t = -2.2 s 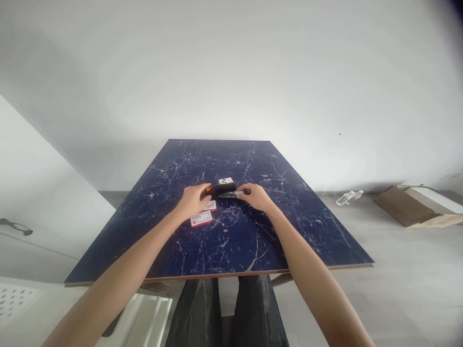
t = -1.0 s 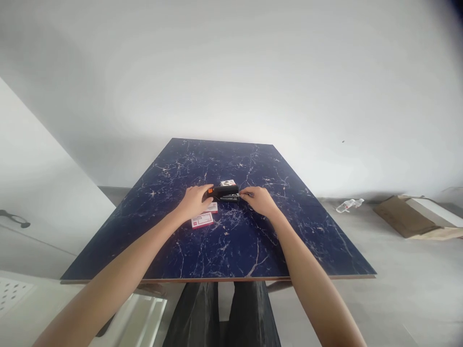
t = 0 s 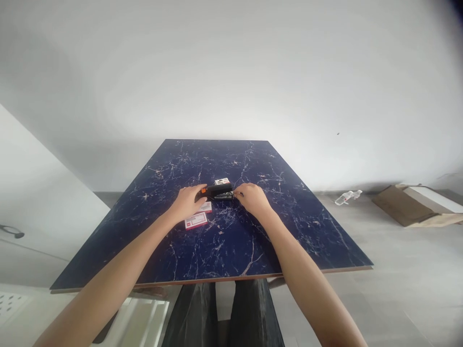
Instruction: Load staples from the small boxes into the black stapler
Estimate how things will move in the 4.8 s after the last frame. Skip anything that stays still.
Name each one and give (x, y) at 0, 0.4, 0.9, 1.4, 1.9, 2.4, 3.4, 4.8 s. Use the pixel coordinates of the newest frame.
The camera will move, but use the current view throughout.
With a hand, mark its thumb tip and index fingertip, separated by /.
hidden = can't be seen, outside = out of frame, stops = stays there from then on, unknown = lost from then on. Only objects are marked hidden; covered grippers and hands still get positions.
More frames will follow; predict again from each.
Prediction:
left hand: (206, 197)/(207, 186) (205, 198)/(207, 186) (205, 197)/(207, 186) (206, 198)/(208, 186) (206, 198)/(208, 186) (205, 198)/(207, 186) (206, 198)/(206, 185) (220, 204)/(218, 188)
right hand: (237, 194)/(233, 196) (235, 193)/(233, 197) (239, 193)/(234, 193) (238, 195)/(234, 192) (236, 196)/(233, 196) (237, 190)/(236, 188) (235, 195)/(232, 193) (240, 195)/(236, 184)

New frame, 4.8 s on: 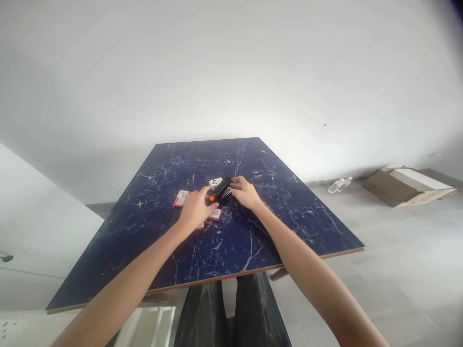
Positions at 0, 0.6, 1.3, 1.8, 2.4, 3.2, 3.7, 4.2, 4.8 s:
red and white staple box: (215, 214) (202, 205) (208, 207) (213, 210) stops
red and white staple box: (200, 227) (200, 227) (200, 227) (197, 224) (205, 222) (214, 202) (212, 207) stops
red and white staple box: (181, 199) (181, 199) (181, 199) (181, 199) (181, 199) (181, 199) (185, 201) (212, 200) (212, 203)
small white patterned box: (216, 182) (216, 182) (216, 182) (216, 182) (216, 182) (216, 182) (216, 182) (216, 182) (209, 190)
left hand: (217, 203)/(213, 187) (202, 208)/(205, 193) (204, 222)/(207, 199) (194, 232)/(206, 212) (207, 230)/(204, 203) (221, 215)/(217, 183) (181, 211)/(188, 191) (219, 215)/(217, 188) (201, 186)/(208, 187)
right hand: (235, 192)/(231, 181) (218, 194)/(226, 174) (220, 196)/(221, 177) stops

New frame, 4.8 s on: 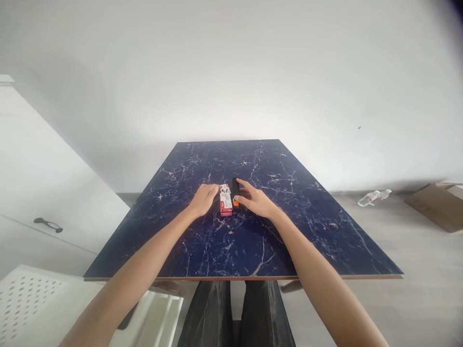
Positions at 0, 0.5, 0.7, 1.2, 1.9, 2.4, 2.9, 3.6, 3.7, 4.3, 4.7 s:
black stapler: (236, 193) (237, 189) (248, 185) (312, 171) (314, 174) (314, 174) (314, 174) (283, 172) (260, 172) (182, 181) (185, 179)
red and white staple box: (226, 213) (227, 208) (239, 204) (301, 184) stops
red and white staple box: (226, 209) (227, 204) (239, 200) (302, 181) stops
red and white staple box: (226, 201) (227, 198) (238, 194) (302, 177) (303, 178) (303, 178) (303, 178) (275, 178) (254, 180) (173, 183) (174, 182)
small white patterned box: (224, 189) (226, 186) (237, 183) (300, 171) (298, 170) (298, 170) (298, 170) (270, 173) (249, 173) (178, 175) (180, 175)
left hand: (216, 184)/(223, 186) (228, 215)/(226, 180) (241, 209)/(238, 176) (309, 192)/(301, 164) (234, 187)/(236, 186) (239, 184)/(238, 175) (236, 179)/(232, 172) (180, 180)/(180, 174) (185, 181)/(185, 175) (177, 184)/(176, 176) (181, 187)/(175, 177)
right hand: (237, 196)/(237, 178) (233, 195)/(241, 177) (244, 188)/(250, 180) (318, 170)/(323, 169) (240, 186)/(235, 185) (243, 187)/(239, 175) (253, 180)/(249, 170) (274, 181)/(289, 167) (255, 183)/(266, 167) (194, 166)/(196, 164) (195, 164)/(192, 168)

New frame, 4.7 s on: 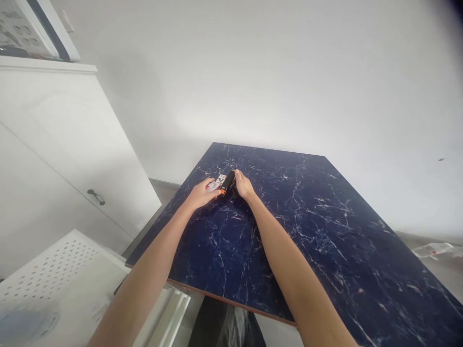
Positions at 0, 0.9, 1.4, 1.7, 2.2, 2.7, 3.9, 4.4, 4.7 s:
black stapler: (228, 185) (239, 189) (240, 191) stops
red and white staple box: (215, 186) (203, 179) (212, 177) (217, 179) (225, 184) (234, 193) (238, 190) (238, 188) (215, 176)
left hand: (221, 192)/(215, 179) (207, 182)/(205, 176) (210, 180)/(211, 172) (214, 181)/(215, 176) (222, 187)/(224, 179) (229, 194)/(233, 188) (234, 193)/(237, 185) (234, 192)/(236, 184) (216, 180)/(215, 176)
right hand: (237, 171)/(232, 173) (256, 189)/(248, 182) (261, 189)/(253, 181) (259, 184)/(257, 175) (266, 181)/(262, 178) (248, 185)/(249, 182) (247, 185)/(244, 185) (250, 185)/(243, 183) (258, 185)/(254, 181)

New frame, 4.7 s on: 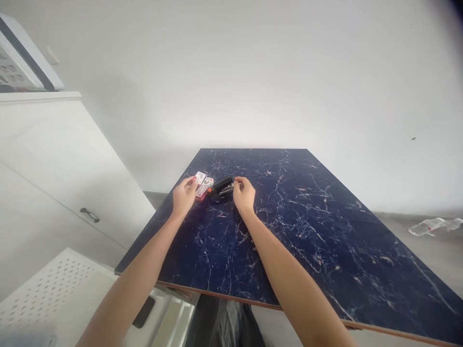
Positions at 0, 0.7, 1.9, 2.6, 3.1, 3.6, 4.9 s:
black stapler: (221, 190) (222, 190) (222, 188) (222, 188) (222, 188) (222, 191) (265, 205)
red and white staple box: (201, 197) (201, 197) (201, 197) (201, 197) (201, 197) hidden (236, 213)
red and white staple box: (202, 191) (196, 191) (193, 191) (193, 191) (193, 191) hidden (230, 205)
red and white staple box: (198, 179) (188, 185) (187, 189) (187, 189) (187, 189) hidden (224, 201)
small white patterned box: (208, 181) (208, 181) (208, 181) (208, 181) (208, 181) (214, 181) (253, 191)
left hand: (198, 183)/(198, 179) (195, 189)/(194, 189) (249, 237)/(252, 237) (324, 312)/(319, 307) (249, 205)/(254, 195) (209, 179)/(212, 176) (232, 205)/(235, 197)
right hand: (238, 183)/(235, 179) (236, 190)/(240, 179) (241, 190)/(238, 190) (244, 231)/(238, 230) (250, 218)/(242, 211) (259, 201)/(262, 184) (269, 213)/(270, 206)

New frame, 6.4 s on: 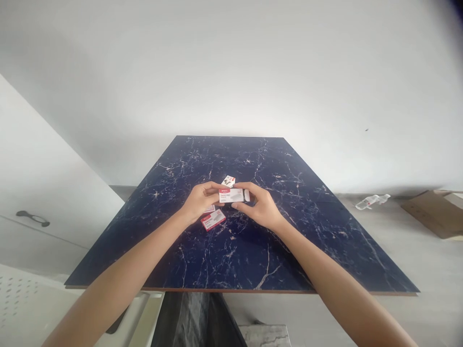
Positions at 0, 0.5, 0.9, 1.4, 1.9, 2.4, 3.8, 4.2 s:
black stapler: (233, 204) (233, 204) (233, 204) (233, 204) (233, 204) (233, 204) (235, 195) (234, 195)
red and white staple box: (231, 195) (223, 189) (224, 189) (223, 192) (222, 188) (235, 201) hidden hidden
silver strip of staples: hidden (237, 191) (237, 193) (237, 194) hidden hidden (253, 188) (269, 181)
left hand: (225, 194)/(225, 189) (217, 184)/(216, 183) (217, 185)/(217, 182) (218, 186)/(218, 186) (215, 184)/(214, 182) (224, 198)/(228, 194) (217, 197)/(220, 193) (217, 197)/(219, 192)
right hand: (236, 202)/(235, 187) (244, 197)/(239, 196) (242, 200)/(235, 196) (241, 203)/(238, 202) (258, 182)/(258, 188) (249, 199)/(246, 203) (251, 194)/(247, 191) (268, 184)/(266, 179)

